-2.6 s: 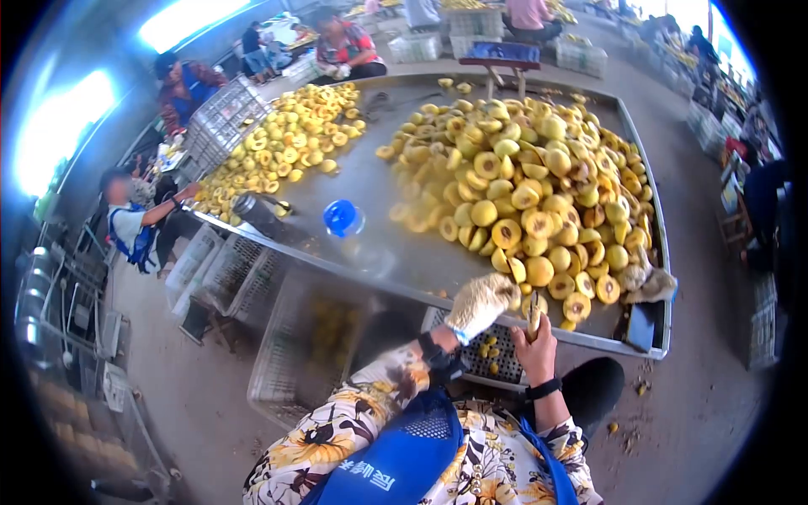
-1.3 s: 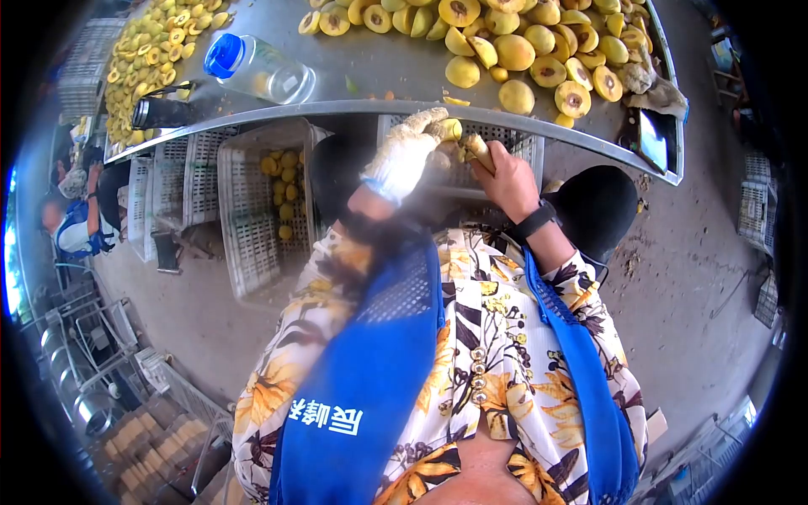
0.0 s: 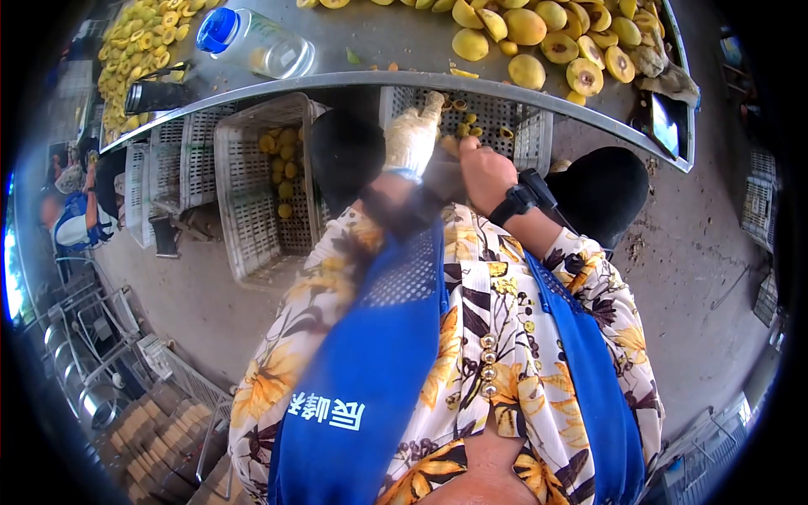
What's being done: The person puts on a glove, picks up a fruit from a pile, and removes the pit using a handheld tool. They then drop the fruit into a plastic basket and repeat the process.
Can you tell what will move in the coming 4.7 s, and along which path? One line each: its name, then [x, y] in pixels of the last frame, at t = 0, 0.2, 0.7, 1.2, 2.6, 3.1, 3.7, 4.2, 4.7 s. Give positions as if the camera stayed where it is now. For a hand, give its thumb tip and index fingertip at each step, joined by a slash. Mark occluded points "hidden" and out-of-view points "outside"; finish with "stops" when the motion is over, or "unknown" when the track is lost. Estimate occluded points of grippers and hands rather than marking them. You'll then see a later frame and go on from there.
wooden-handled pitting tool: [451, 146] [451, 144] [450, 138] [448, 145] [446, 144] [474, 134] [467, 134] [449, 138] [453, 132]
left hand: [437, 118]/[430, 104] [449, 113]/[434, 118] [421, 115]/[421, 104] [432, 107]/[419, 118] [410, 93]/[428, 113] [434, 100]/[435, 117] [436, 101]/[431, 111] [424, 108]/[432, 98] [420, 98]/[431, 99]
right hand: [470, 165]/[474, 153] [475, 158]/[480, 145] [467, 154]/[471, 143] [463, 155]/[465, 149] [467, 155]/[466, 150] [486, 145]/[486, 139] [480, 145]/[477, 139] [473, 149]/[469, 141] [476, 142]/[475, 129]

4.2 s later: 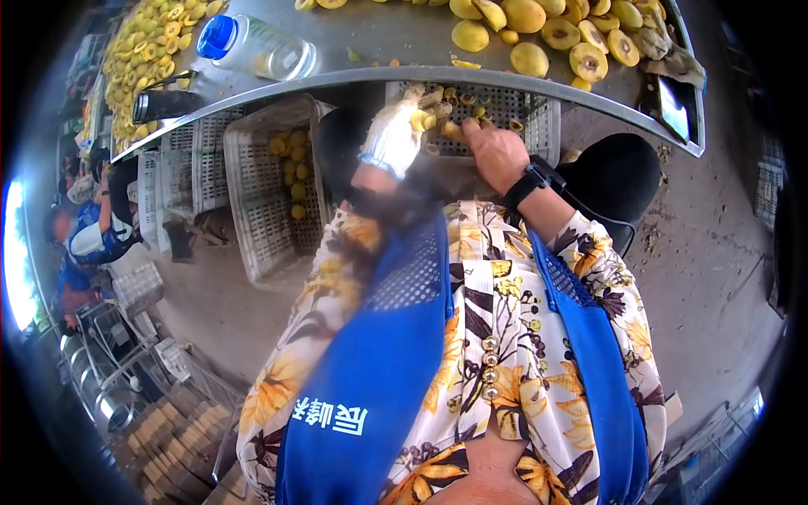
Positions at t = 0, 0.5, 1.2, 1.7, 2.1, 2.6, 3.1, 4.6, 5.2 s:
wooden-handled pitting tool: [452, 131] [456, 125] [442, 147] [451, 131] [474, 113] [474, 118] [497, 112] [484, 97] [481, 97]
small yellow peach piece: [423, 121] [427, 115] hidden hidden [451, 136] hidden hidden hidden hidden
left hand: [425, 102]/[432, 91] [420, 92]/[432, 93] [449, 150]/[456, 139] [466, 175]/[461, 152] [454, 127]/[455, 128] [401, 119]/[406, 117] outside [437, 40]/[460, 40] [451, 53]/[446, 38]
right hand: [477, 141]/[473, 133] [480, 134]/[478, 120] [455, 155]/[457, 137] [450, 143]/[465, 141] [474, 129]/[486, 124] [480, 131]/[491, 126] [497, 121]/[503, 104] [476, 120]/[495, 107] [474, 121]/[493, 114]

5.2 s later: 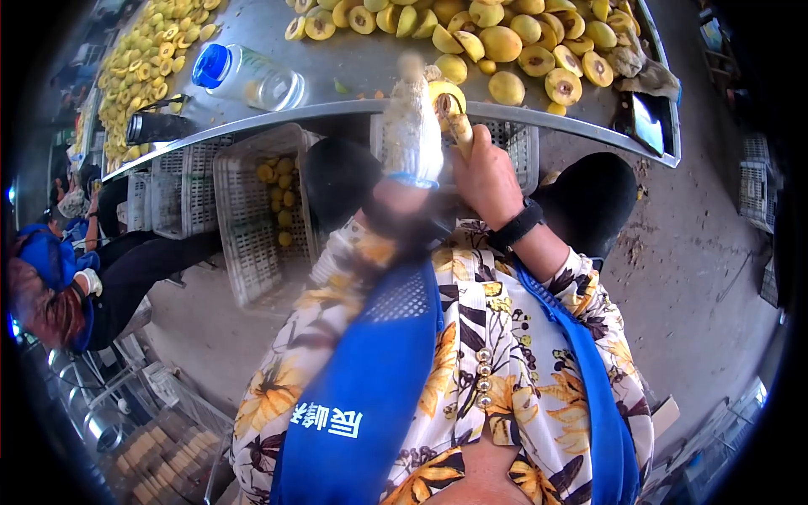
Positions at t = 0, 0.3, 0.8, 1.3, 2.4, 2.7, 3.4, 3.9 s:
wooden-handled pitting tool: [460, 128] [462, 128] [449, 143] [446, 151] [462, 158] [462, 152] [496, 65] [453, 106]
yellow peach half: [446, 100] [452, 99] [445, 111] [445, 124] [290, 151] hidden hidden hidden
yellow peach half: hidden hidden hidden hidden hidden hidden [457, 56] [419, 91]
left hand: [431, 87]/[427, 72] [453, 105]/[442, 79] [442, 103]/[443, 94] [439, 88]/[456, 96] [268, 125]/[278, 124] [403, 45]/[389, 33] [428, 70]/[439, 44] [387, 69]/[414, 65]
right hand: [453, 151]/[471, 143] [452, 150]/[471, 143] [442, 165]/[450, 156] [439, 181]/[436, 175] [456, 178]/[460, 172] [453, 168]/[461, 165] [474, 79]/[484, 62] [445, 129]/[465, 115]

